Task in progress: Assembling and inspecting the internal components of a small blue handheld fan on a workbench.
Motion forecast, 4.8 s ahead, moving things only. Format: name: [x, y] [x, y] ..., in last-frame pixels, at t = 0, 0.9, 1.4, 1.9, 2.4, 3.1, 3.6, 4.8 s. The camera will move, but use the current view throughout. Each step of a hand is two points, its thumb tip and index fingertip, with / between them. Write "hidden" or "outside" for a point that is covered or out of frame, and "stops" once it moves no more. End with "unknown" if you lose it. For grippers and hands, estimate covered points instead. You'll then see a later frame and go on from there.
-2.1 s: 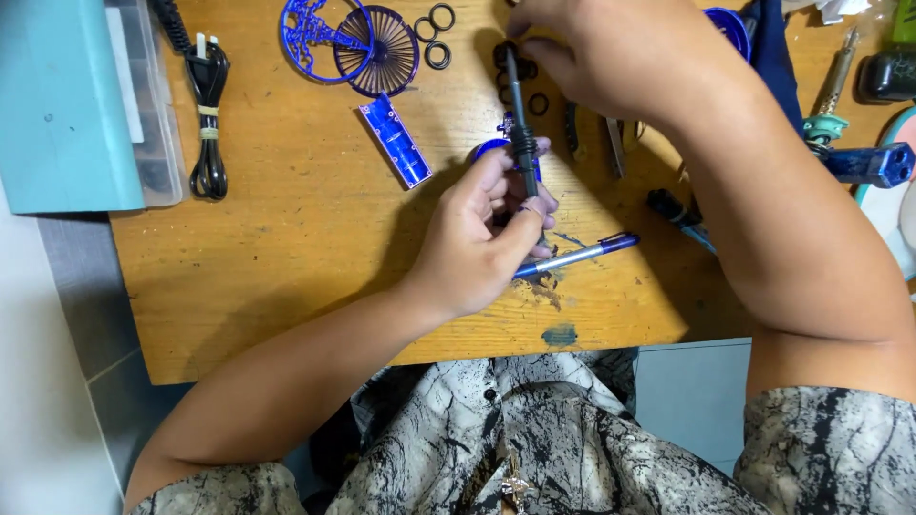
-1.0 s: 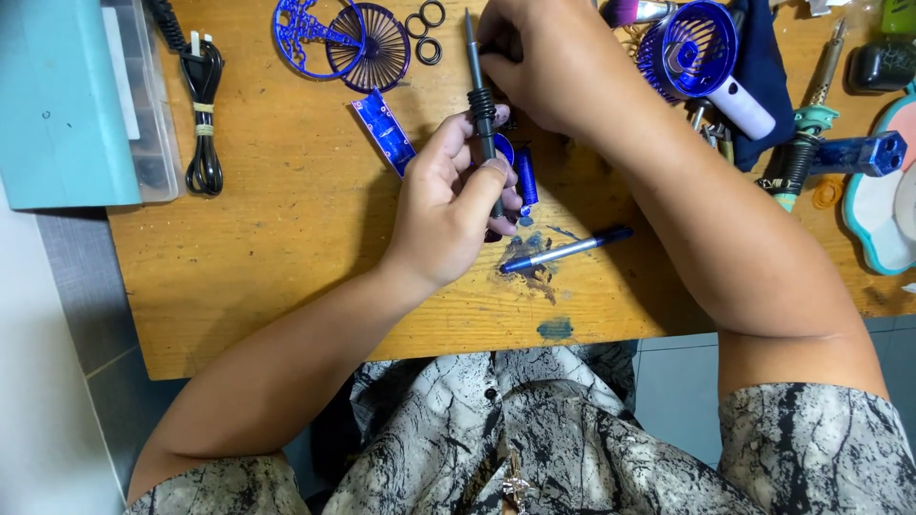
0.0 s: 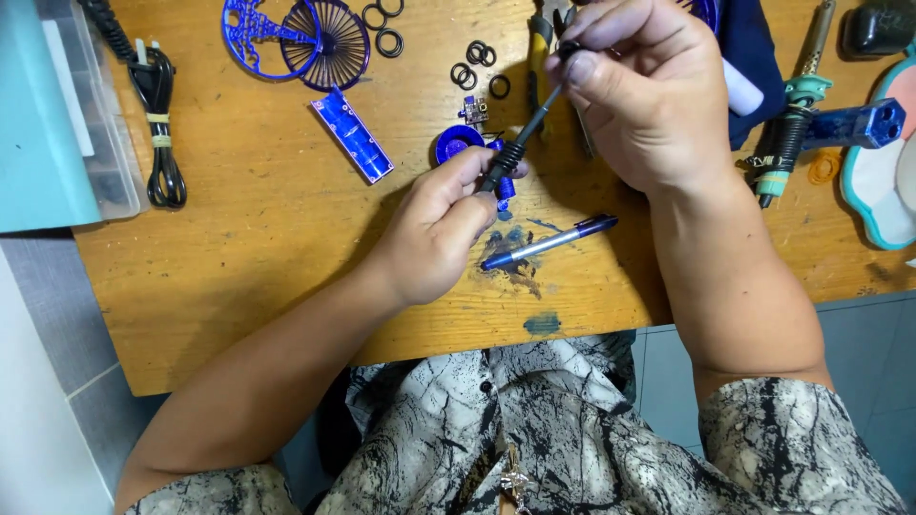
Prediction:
black precision screwdriver: [507, 157] [501, 148] [497, 142] [503, 139] [489, 142] [487, 149] [487, 152] [485, 170]
small bunch of black O-rings: [568, 53] [534, 95] [520, 102] [510, 124] [491, 138] [487, 146] [486, 152] hidden
left hand: [494, 194]/[525, 183] [490, 184]/[527, 158] [487, 177]/[525, 153] [487, 179]/[511, 179] [474, 156]/[505, 152] [468, 149]/[483, 204] [470, 152]/[474, 212] [480, 146]/[510, 197]
right hand: [576, 63]/[597, 37] [520, 117]/[554, 88] [524, 117]/[543, 91] [538, 112]/[560, 68] [502, 129]/[539, 44] [505, 135]/[524, 59] [505, 147]/[521, 62] unknown

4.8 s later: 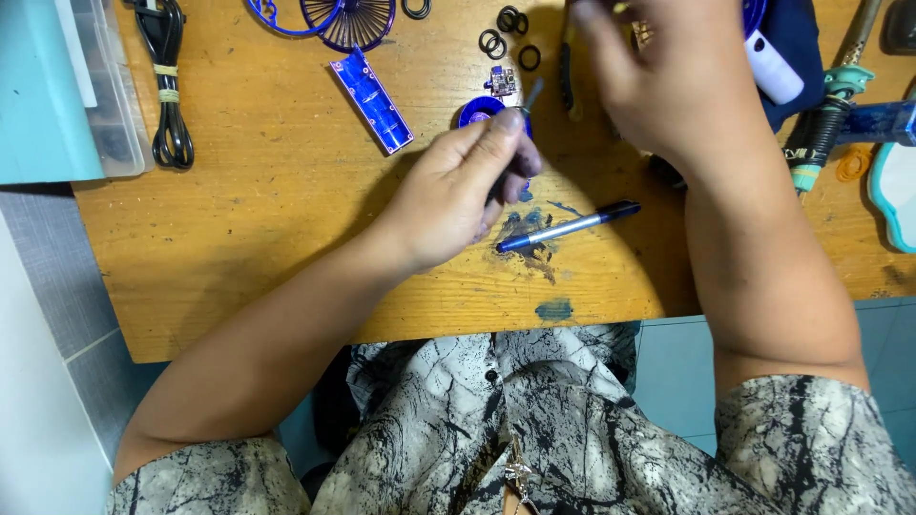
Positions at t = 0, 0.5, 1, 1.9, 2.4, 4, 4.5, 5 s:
black precision screwdriver: [512, 146] [469, 142] [488, 161] [494, 167] [476, 152] [458, 130] [461, 135] [471, 139]
small black O-ring: [520, 24] [521, 45] [523, 67] [505, 149] hidden hidden hidden hidden
left hand: [511, 119]/[536, 176] [468, 77]/[510, 112] [486, 91]/[534, 150] [491, 97]/[546, 139] [468, 85]/[506, 146] [431, 56]/[489, 103] [442, 62]/[495, 110] [447, 72]/[502, 125]

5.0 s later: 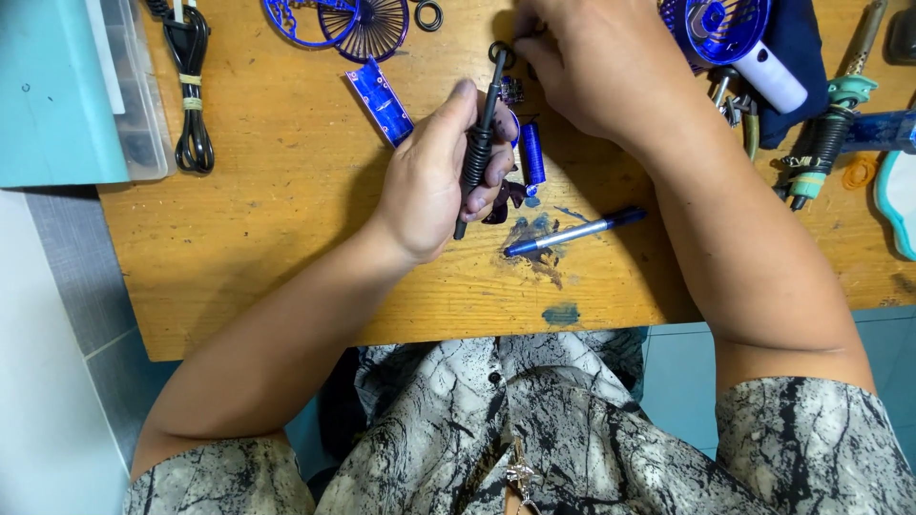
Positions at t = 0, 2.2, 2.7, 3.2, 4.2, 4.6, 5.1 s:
black precision screwdriver: [479, 146] [468, 136] stops
left hand: [458, 82]/[510, 133] [461, 82]/[498, 110] stops

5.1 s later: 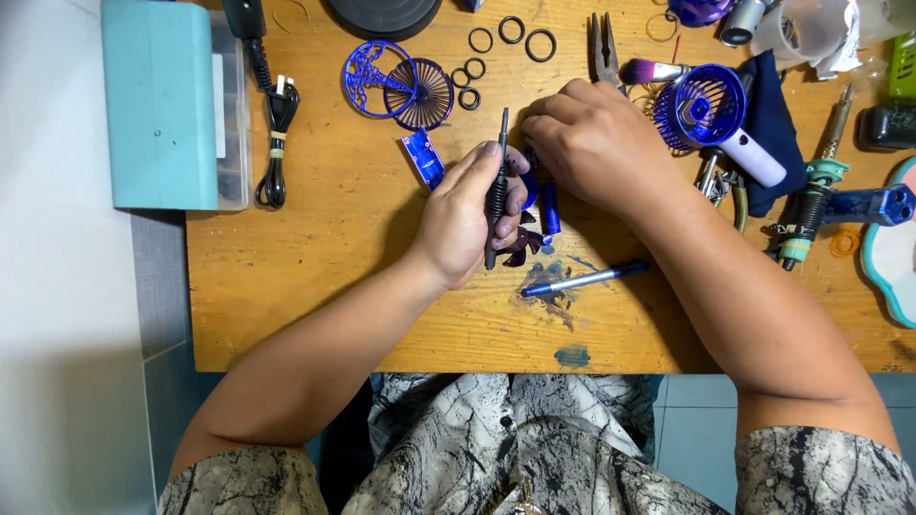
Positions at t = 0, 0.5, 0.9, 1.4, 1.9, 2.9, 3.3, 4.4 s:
black precision screwdriver: [498, 190] [500, 193] [499, 193] [508, 207] [521, 217] [518, 210] stops
pair of black O-rings: hidden hidden hidden [587, 152] [587, 157] [569, 176] [556, 184] [583, 171]
pair of black O-rings: hidden hidden hidden [588, 154] [590, 159] [575, 179] [564, 187] [592, 172]
left hand: [494, 145]/[521, 169] [498, 148]/[523, 172] [491, 146]/[522, 162] [506, 163]/[536, 179] [529, 179]/[552, 197] [541, 184]/[553, 199] [549, 187]/[554, 194] [521, 166]/[554, 183]
right hand: [529, 138]/[529, 123] [527, 136]/[544, 133] [531, 144]/[539, 121] [588, 167]/[608, 132] [587, 167]/[614, 133] [566, 187]/[583, 179] [554, 195]/[564, 190] [578, 183]/[599, 164]

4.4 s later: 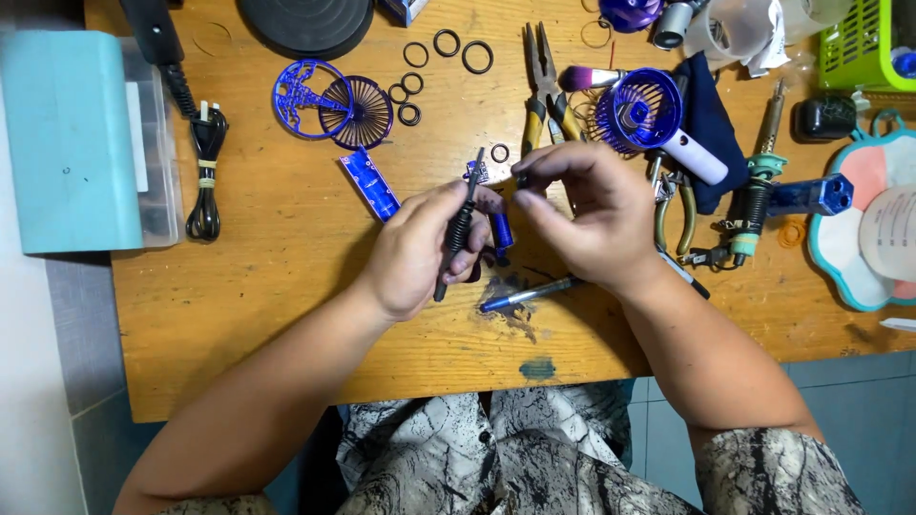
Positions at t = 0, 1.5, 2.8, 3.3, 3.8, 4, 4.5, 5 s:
black precision screwdriver: [461, 225] [404, 193] [445, 194] [451, 201] [454, 204] [454, 205] [450, 196] [450, 179]
pair of black O-rings: [521, 182] hidden [485, 244] [495, 260] [490, 267] [488, 265] [487, 245] [501, 213]
pair of black O-rings: [521, 185] hidden [487, 246] [497, 263] [492, 270] [490, 268] [490, 247] [506, 216]
left hand: [460, 180]/[497, 195] [371, 159]/[394, 156] [421, 164]/[438, 159] [433, 167]/[451, 164] [440, 172]/[458, 169] [440, 173]/[459, 170] [431, 165]/[449, 163] [417, 151]/[437, 145]
right hand: [517, 195]/[536, 174] [444, 262]/[448, 255] [465, 259]/[495, 248] [473, 286]/[511, 255] [473, 290]/[500, 265] [475, 281]/[499, 269] [477, 260]/[502, 253] [491, 224]/[517, 218]

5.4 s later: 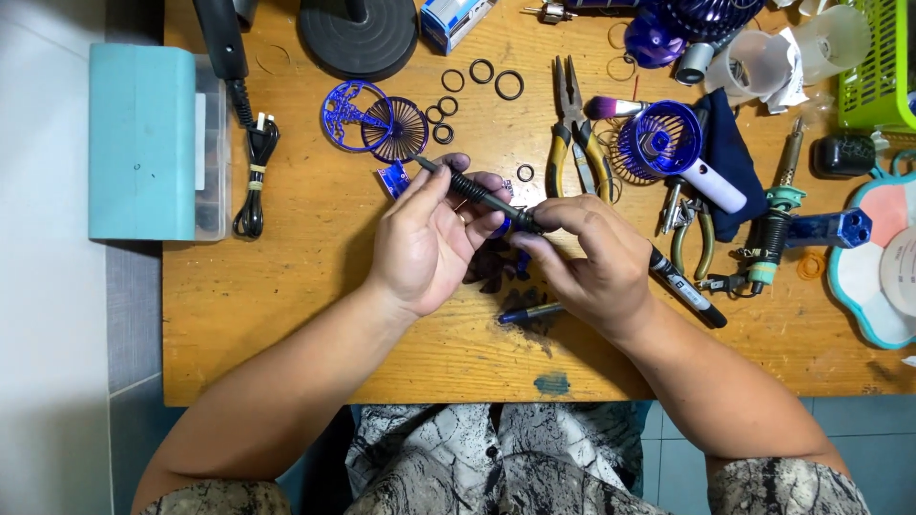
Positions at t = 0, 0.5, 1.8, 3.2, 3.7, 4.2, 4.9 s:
black precision screwdriver: [477, 193] [476, 194] [468, 168] [475, 169] [495, 184] [505, 191] [518, 200]
small black O-ring: [525, 173] [525, 173] [526, 171] [546, 190] [520, 197] [524, 200] hidden
left hand: [444, 168]/[464, 161] [453, 171]/[472, 162] [437, 152]/[456, 139] [440, 155]/[458, 144] [469, 168]/[484, 152] [489, 178]/[501, 156] [509, 195]/[510, 171]
right hand: [519, 229]/[538, 221] [509, 235]/[518, 215] [537, 190]/[525, 152] [539, 196]/[549, 180] [527, 204]/[531, 187] [526, 206]/[534, 193] [527, 212]/[518, 200]

